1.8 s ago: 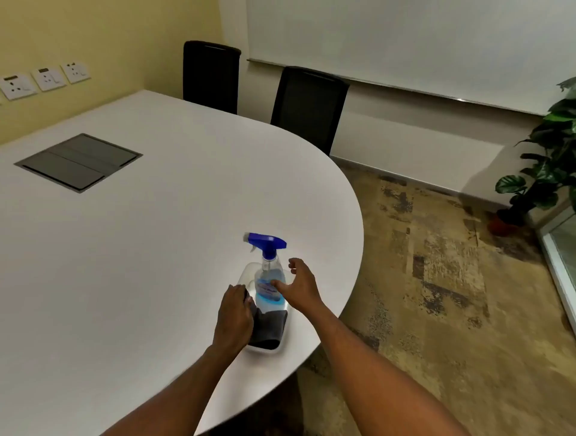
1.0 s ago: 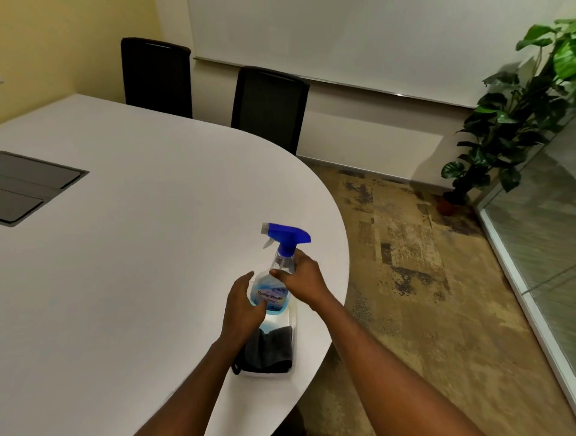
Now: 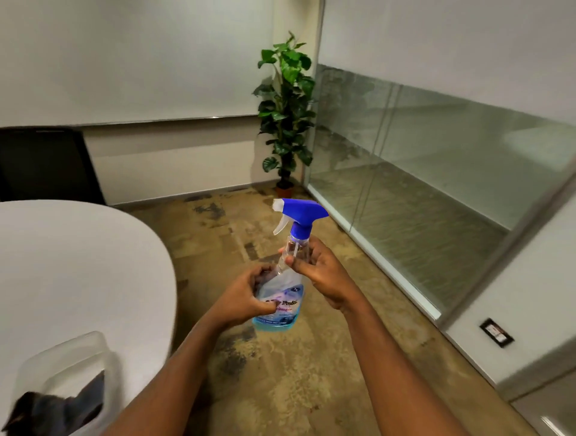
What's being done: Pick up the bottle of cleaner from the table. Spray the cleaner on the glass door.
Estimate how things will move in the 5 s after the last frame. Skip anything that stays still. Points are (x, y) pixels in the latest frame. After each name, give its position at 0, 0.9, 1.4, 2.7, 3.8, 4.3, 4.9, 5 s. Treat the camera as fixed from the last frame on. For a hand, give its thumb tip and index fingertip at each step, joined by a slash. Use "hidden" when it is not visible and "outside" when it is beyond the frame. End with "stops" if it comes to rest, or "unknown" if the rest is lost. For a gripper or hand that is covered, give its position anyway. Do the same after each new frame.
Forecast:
spray bottle of blue cleaner: (287, 271) outside outside hidden hidden hidden hidden hidden
left hand: (275, 310)/(278, 277) (555, 343)/outside outside outside outside outside outside outside
right hand: (284, 259)/(286, 246) outside outside unknown

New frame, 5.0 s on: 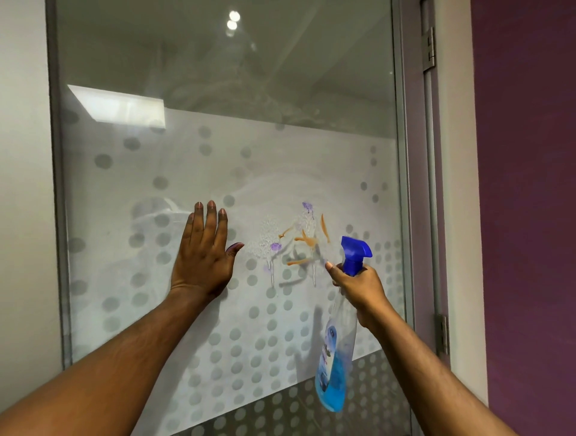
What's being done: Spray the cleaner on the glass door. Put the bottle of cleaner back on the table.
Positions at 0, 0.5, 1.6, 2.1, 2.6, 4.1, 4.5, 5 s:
spray bottle of blue cleaner: (341, 326) (317, 382) hidden hidden hidden hidden hidden hidden
left hand: (239, 238)/(217, 213) (222, 284)/(203, 250) unknown
right hand: (327, 263)/(335, 269) (291, 320)/(305, 326) unknown

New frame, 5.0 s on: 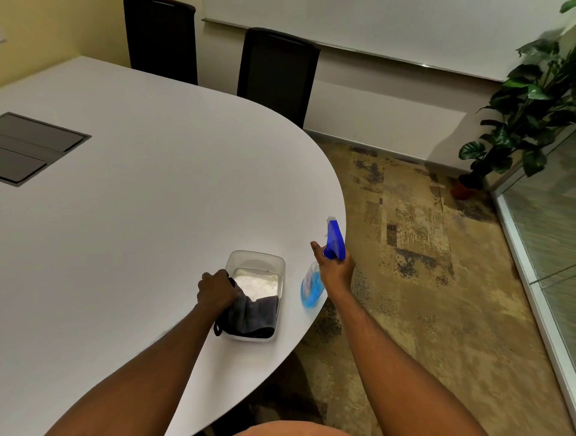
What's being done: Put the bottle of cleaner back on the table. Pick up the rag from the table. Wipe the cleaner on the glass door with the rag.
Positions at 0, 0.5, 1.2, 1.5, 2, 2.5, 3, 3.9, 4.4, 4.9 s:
gray rag with black trim: (248, 315) (249, 315) (250, 309) (247, 300) (242, 292) (289, 307) (460, 413) outside hidden hidden
left hand: (238, 289)/(225, 278) (239, 291)/(225, 280) (229, 285)/(226, 278) (237, 283)/(231, 273) (230, 267)/(235, 253) (267, 270)/(280, 266) (418, 386)/(415, 379) outside unknown
right hand: (315, 244)/(329, 244) (308, 251)/(327, 248) (287, 321)/(305, 312) (269, 312)/(283, 308) (271, 279)/(280, 264) (321, 321)/(315, 304) outside/(492, 411) outside unknown

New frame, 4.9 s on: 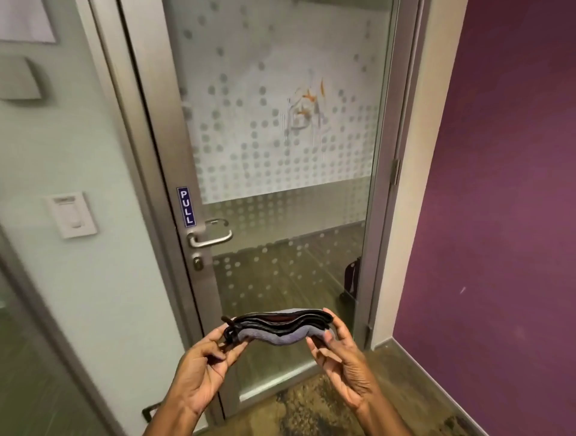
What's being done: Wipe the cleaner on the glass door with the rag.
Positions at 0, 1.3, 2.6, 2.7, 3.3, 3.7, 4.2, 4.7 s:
gray rag with black trim: (279, 325) (318, 199) (309, 162) (313, 166) (311, 195) (303, 173) (314, 154) (319, 106)
left hand: (228, 357)/(249, 324) (304, 192)/(300, 197) (291, 150)/(277, 149) (280, 143)/(267, 144) (255, 146)/(241, 137) (259, 148)/(245, 133) (260, 149)/(245, 134) (258, 120)/(244, 106)
right hand: (321, 333)/(321, 311) (326, 206)/(340, 200) (294, 173)/(306, 158) (301, 168)/(314, 156) (293, 209)/(307, 187) (290, 179)/(299, 167) (298, 162)/(306, 150) (305, 115)/(313, 104)

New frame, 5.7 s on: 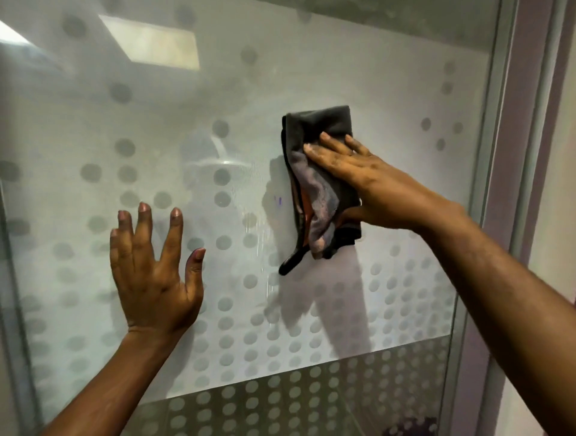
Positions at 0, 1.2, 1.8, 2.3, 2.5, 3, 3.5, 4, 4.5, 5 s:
gray rag with black trim: (320, 182) (258, 284) (360, 298) (301, 315) (274, 265) (397, 249) (373, 197) (271, 236) (373, 298) (280, 373)
left hand: (193, 244)/(168, 210) (164, 249)/(144, 212) (178, 252)/(156, 215) (184, 254)/(159, 216) (183, 255)/(160, 215) (187, 255)/(160, 214) (189, 257)/(161, 216) (181, 258)/(160, 218) (170, 298)/(159, 261) (125, 393)/(137, 352)
right hand: (337, 214)/(311, 143) (254, 314)/(221, 288) (345, 319)/(340, 287) (266, 330)/(266, 297) (249, 278)/(233, 247) (383, 232)/(400, 213) (355, 177)/(372, 152) (251, 252)/(234, 233) (354, 286)/(371, 270) (284, 342)/(311, 322)

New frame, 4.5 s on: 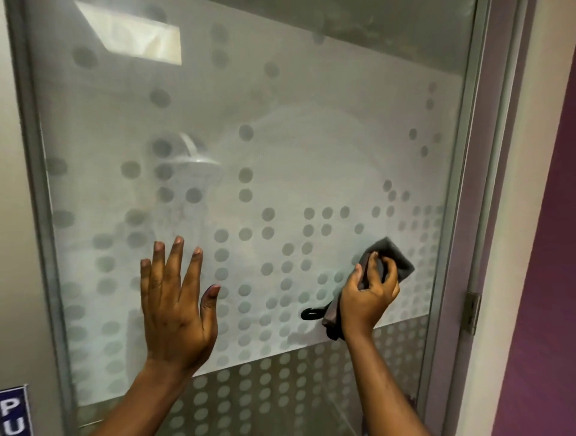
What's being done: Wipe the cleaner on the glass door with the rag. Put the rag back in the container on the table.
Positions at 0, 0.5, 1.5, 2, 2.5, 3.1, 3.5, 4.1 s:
gray rag with black trim: (371, 281) (295, 347) outside outside hidden hidden hidden hidden
left hand: (212, 280)/(194, 250) (179, 362)/(177, 331) outside outside unknown
right hand: (355, 271)/(368, 258) (298, 321)/(320, 303) outside outside unknown

